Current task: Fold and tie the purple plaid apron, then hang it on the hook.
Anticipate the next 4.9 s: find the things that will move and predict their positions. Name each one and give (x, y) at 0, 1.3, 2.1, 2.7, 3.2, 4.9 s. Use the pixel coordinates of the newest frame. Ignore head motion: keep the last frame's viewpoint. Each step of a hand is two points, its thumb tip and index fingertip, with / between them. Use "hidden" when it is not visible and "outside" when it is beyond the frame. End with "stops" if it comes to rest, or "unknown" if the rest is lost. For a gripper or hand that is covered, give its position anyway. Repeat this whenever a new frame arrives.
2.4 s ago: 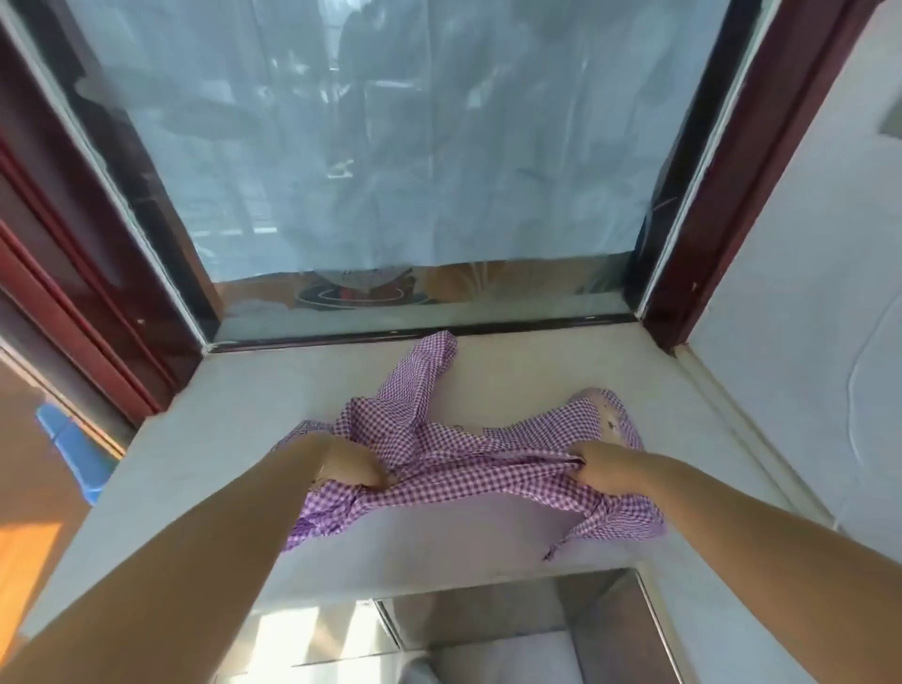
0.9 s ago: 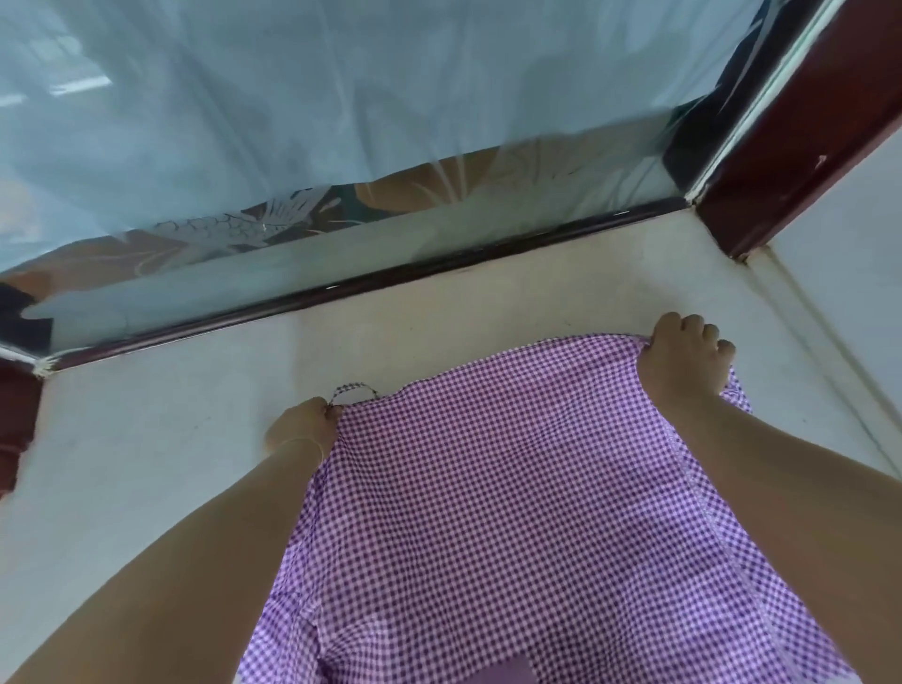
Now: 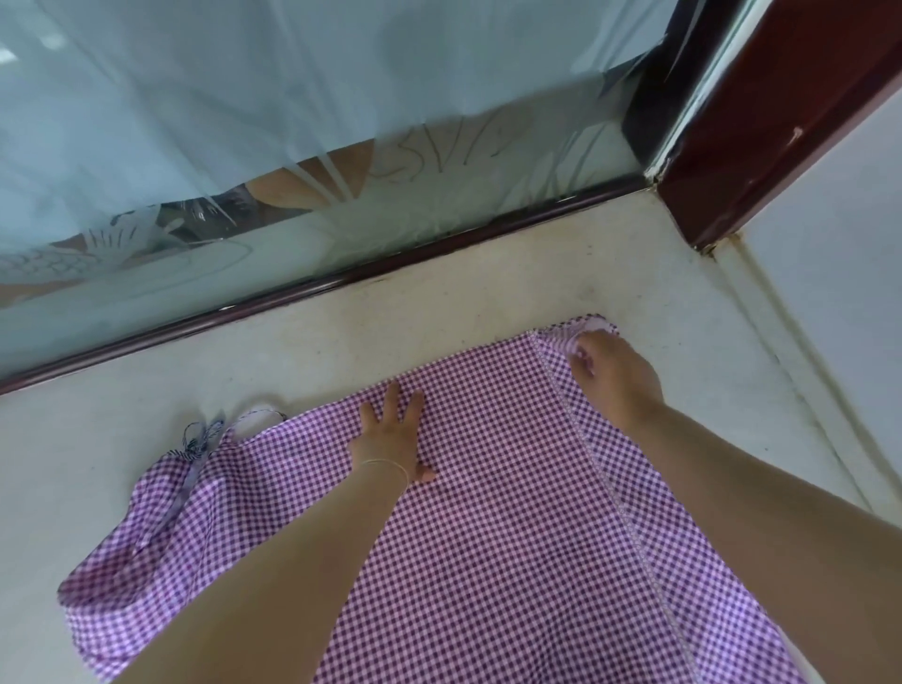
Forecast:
purple plaid apron: (479, 529) (504, 419) (373, 411) (360, 478) (428, 402) (425, 420)
left hand: (436, 478)/(421, 389) (432, 306)/(416, 285) (119, 435)/(140, 454) (203, 666)/(236, 617) (196, 465)/(206, 441) (117, 434)/(103, 467)
right hand: (571, 357)/(580, 363) (552, 291)/(601, 247) (400, 417)/(385, 365) (285, 602)/(255, 521) (369, 461)/(402, 417) (473, 337)/(492, 352)

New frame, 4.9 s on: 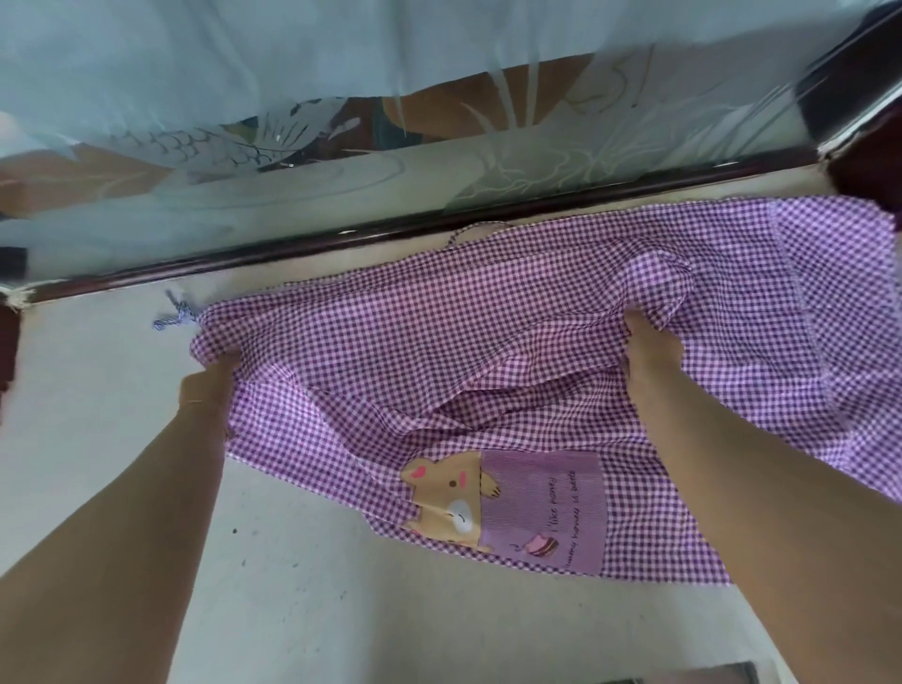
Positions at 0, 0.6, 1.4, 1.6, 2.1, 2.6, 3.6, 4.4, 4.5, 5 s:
purple plaid apron: (557, 381) (542, 380) (582, 391) (576, 395) (564, 408) (532, 477) (499, 388) (527, 383) (536, 368) (550, 368)
left hand: (237, 348)/(214, 380) (490, 390)/(470, 321) (411, 455)/(395, 453) (438, 548)/(419, 494) (354, 488)/(357, 463) (335, 476)/(313, 493) (333, 343)/(320, 325) (519, 409)/(498, 325) stops
right hand: (622, 301)/(628, 321) (646, 287)/(631, 280) (511, 572)/(495, 495) (538, 585)/(510, 494) (626, 544)/(608, 490) (689, 488)/(700, 499) (562, 286)/(572, 286) (771, 250)/(764, 245) (810, 197)/(815, 170) (618, 341)/(623, 298)

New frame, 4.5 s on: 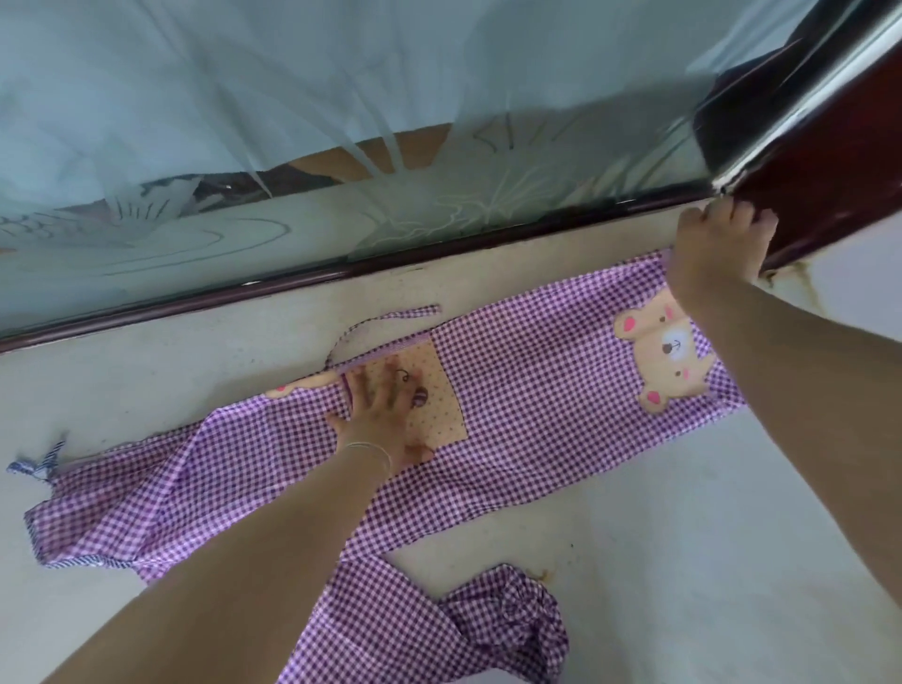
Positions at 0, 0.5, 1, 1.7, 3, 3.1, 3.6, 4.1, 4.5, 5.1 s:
purple plaid apron: (444, 416) (460, 414) (473, 418) (447, 426) (371, 431) (363, 428) (372, 452) (357, 462) (348, 481) (338, 520)
left hand: (432, 454)/(412, 371) (432, 455)/(414, 372) (431, 456)/(414, 372) (331, 483)/(319, 450) (88, 481)/(63, 485) (49, 446)/(32, 456) (156, 509)/(172, 530) (113, 610)/(137, 608) outside (170, 542)/(236, 556)
right hand: (693, 245)/(699, 217) (523, 386)/(531, 340) (612, 339)/(635, 297) (366, 473)/(352, 427) (337, 477)/(350, 424) (330, 472)/(347, 417) (277, 523)/(306, 449) (279, 527)/(304, 451) (290, 534)/(304, 451) (246, 606)/(265, 614)

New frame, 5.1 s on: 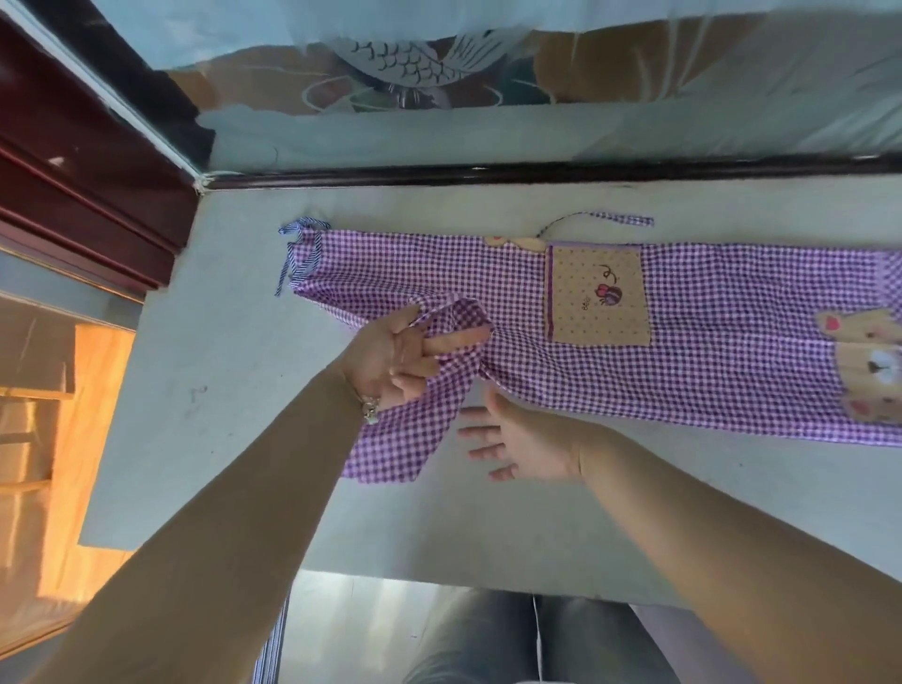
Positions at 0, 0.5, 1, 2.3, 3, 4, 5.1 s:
purple plaid apron: (578, 331) (594, 321) (580, 331) (585, 315) (596, 326) (634, 323) (633, 341)
left hand: (432, 316)/(481, 341) (404, 291)/(409, 303) (367, 417)/(360, 396) (393, 280)/(372, 270) (505, 404)/(517, 347) (546, 368)/(552, 342) (533, 306)/(502, 310)
right hand: (478, 385)/(457, 422) (492, 353)/(489, 355) (475, 385)/(478, 363) (636, 229)/(642, 250) (625, 321)/(635, 292) (649, 390)/(655, 323) (716, 337)/(726, 322)

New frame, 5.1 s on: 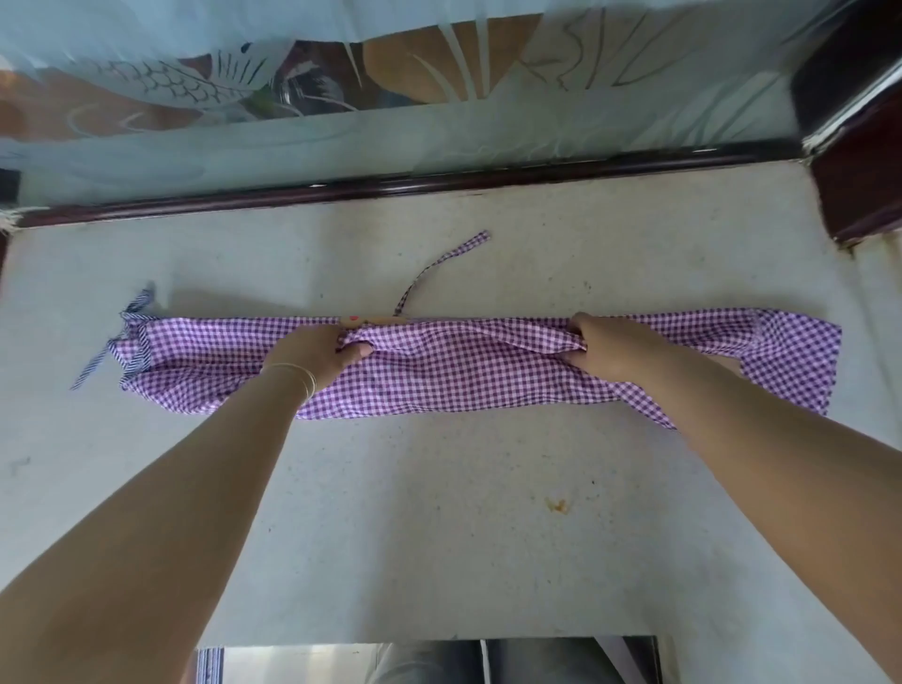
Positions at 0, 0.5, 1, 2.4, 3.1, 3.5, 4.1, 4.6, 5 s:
purple plaid apron: (479, 364) (483, 362) (498, 365) (527, 366) (527, 365) (517, 355) (480, 366) (435, 364) (427, 361)
left hand: (371, 339)/(347, 343) (458, 357)/(449, 326) (496, 352)/(474, 311) (508, 363)/(497, 318) (523, 359)/(507, 315) (503, 366)/(509, 314) (286, 357)/(276, 360) (292, 351)/(280, 357) (247, 385)/(247, 373)
right hand: (556, 354)/(573, 333) (544, 363)/(577, 340) (621, 401)/(640, 362) (857, 369)/outside (747, 363)/(777, 338) (507, 396)/(503, 363) (402, 351)/(469, 322) (340, 358)/(384, 336) (339, 354)/(394, 324)

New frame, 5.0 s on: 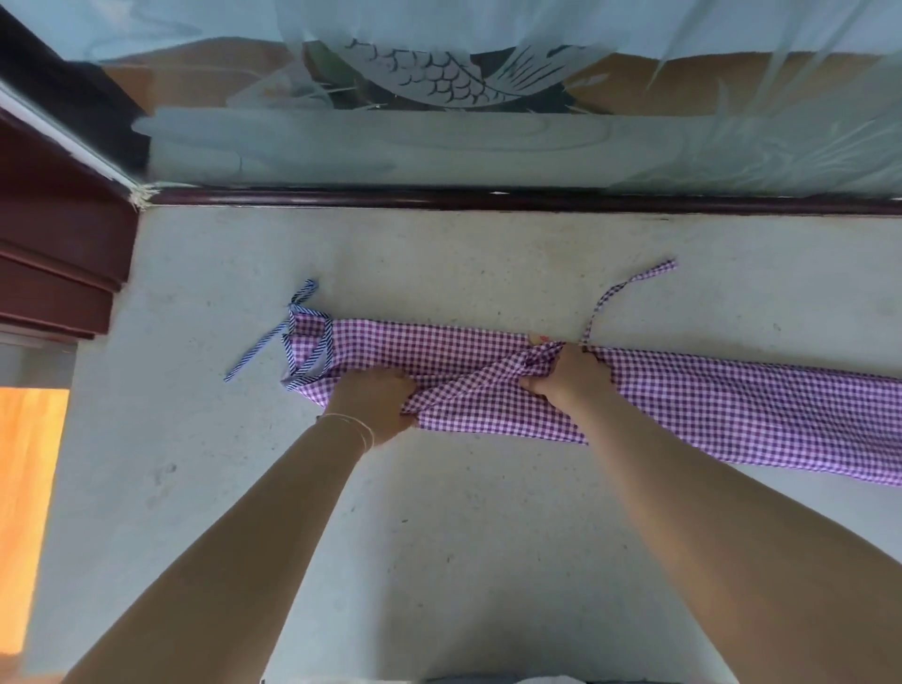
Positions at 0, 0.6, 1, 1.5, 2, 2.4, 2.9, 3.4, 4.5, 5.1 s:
purple plaid apron: (620, 395) (611, 389) (620, 394) (634, 397) (640, 400) (643, 403) (662, 392) (695, 397) (817, 425) (817, 423)
left hand: (421, 405)/(411, 390) (322, 395)/(307, 395) (519, 397)/(532, 348) (526, 397)/(521, 346) (421, 413)/(374, 404) (448, 397)/(452, 397) (549, 391)/(551, 372) (625, 428)/(581, 389) (668, 469)/(625, 395) (667, 448)/(616, 389)
right hand: (506, 376)/(551, 345) (509, 377)/(559, 343) (519, 372)/(551, 357) (529, 422)/(540, 350) (531, 430)/(538, 342) (529, 432)/(538, 341) (533, 423)/(538, 340) (580, 415)/(575, 358) (770, 413)/(759, 417) (766, 406)/(759, 401)

